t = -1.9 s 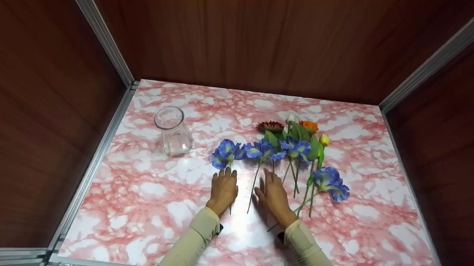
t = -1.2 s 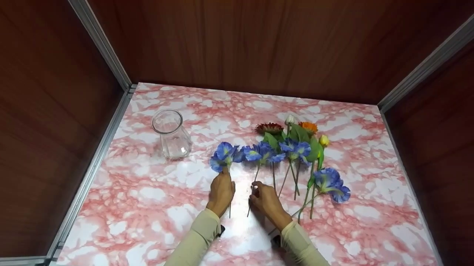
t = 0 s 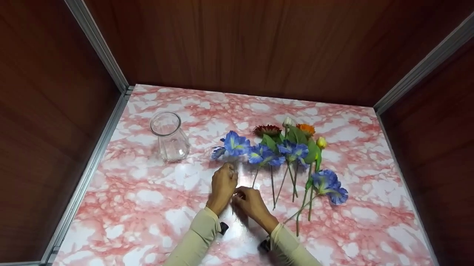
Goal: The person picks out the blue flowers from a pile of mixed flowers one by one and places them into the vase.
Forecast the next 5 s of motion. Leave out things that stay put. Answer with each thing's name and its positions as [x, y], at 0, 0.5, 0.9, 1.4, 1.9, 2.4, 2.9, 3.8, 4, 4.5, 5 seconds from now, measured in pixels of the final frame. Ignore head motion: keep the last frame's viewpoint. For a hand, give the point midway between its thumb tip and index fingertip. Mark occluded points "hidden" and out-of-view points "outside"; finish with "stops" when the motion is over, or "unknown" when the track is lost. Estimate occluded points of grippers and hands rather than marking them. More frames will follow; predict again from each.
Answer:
blue iris flower: [233, 147] [227, 134] [225, 128] [212, 121] [199, 118] [175, 115] [159, 112] [149, 109] [145, 109] [140, 112] [146, 115]
left hand: [239, 169] [234, 158] [227, 147] [210, 136] [198, 130] [177, 129] [165, 118] [161, 120] [159, 119] [155, 122] [153, 124]
right hand: [237, 193] [231, 181] [224, 167] [209, 150] [198, 141] [187, 132] [182, 132] [175, 131] stops

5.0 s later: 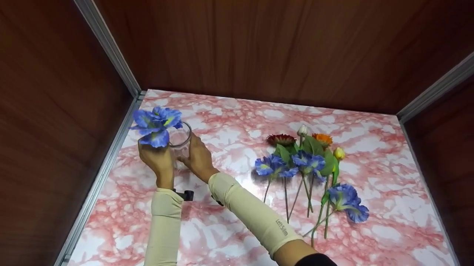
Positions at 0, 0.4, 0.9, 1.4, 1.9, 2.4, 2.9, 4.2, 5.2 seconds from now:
left hand: [164, 134] [168, 135] [163, 135] [171, 146] [178, 154] [191, 159] [213, 162] [265, 178] [276, 185]
right hand: [188, 141] [187, 142] [189, 142] [189, 143] [194, 148] [214, 160] [236, 166] [287, 185] [279, 196]

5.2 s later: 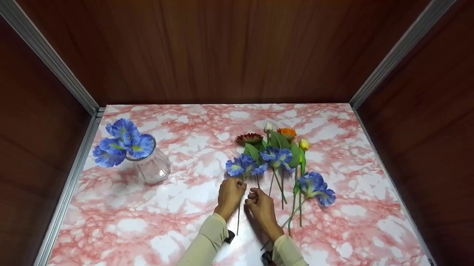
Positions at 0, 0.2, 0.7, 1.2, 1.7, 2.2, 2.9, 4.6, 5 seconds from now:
blue iris flower: [245, 166] [245, 166] [239, 155] [229, 148] [215, 144] [196, 139] [153, 141] [101, 163] [114, 154]
left hand: [249, 183] [247, 183] [241, 171] [234, 165] [221, 160] [198, 156] [161, 163] [113, 162] [130, 156]
right hand: [253, 193] [252, 193] [243, 192] [238, 193] [225, 187] [206, 177] [184, 172] [155, 156] [157, 153]

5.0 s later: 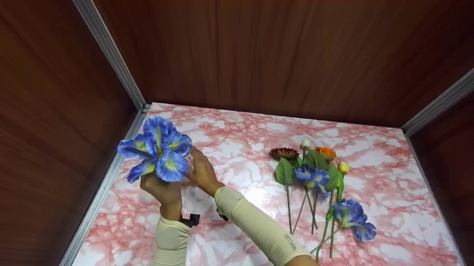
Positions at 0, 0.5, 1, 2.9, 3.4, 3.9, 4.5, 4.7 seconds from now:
blue iris flower: [156, 151] [169, 141] [180, 137] [194, 147] stops
left hand: [170, 156] [178, 159] [183, 153] [176, 169] [189, 179] [198, 181] [226, 184] [240, 188]
right hand: [192, 155] [191, 157] [193, 157] [193, 160] [194, 160] [218, 164] [255, 174] [270, 178]

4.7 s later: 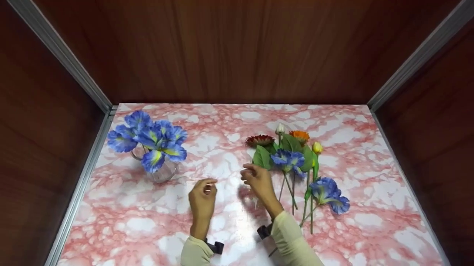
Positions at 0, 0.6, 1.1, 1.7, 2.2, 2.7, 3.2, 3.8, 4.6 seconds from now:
blue iris flower: [288, 161] [288, 161] [288, 161] [288, 161] [278, 151] [247, 144] [184, 142] [145, 152] [102, 175]
left hand: [218, 180] [260, 180] [279, 177] [279, 177] [279, 169] [251, 162] [200, 161] [172, 160] [141, 169]
right hand: [247, 166] [287, 176] [288, 192] [286, 197] [280, 187] [260, 179] [239, 175] [209, 166] [188, 158]

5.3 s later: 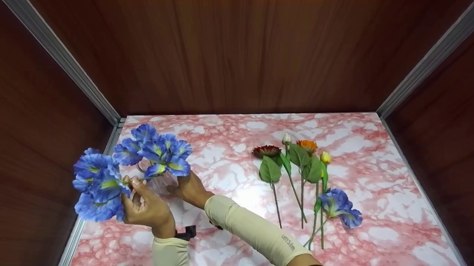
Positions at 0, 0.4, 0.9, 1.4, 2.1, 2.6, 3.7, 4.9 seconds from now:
blue iris flower: [101, 185] [101, 183] [86, 189] [103, 174] [135, 158] [143, 158] [159, 161] [162, 159]
clear glass vase: [160, 180] [160, 180] [160, 180] [160, 180] [162, 181] [164, 181] [183, 183] [189, 182]
left hand: [137, 177] [137, 174] [127, 176] [137, 170] [156, 167] [158, 168] [179, 171] [182, 171]

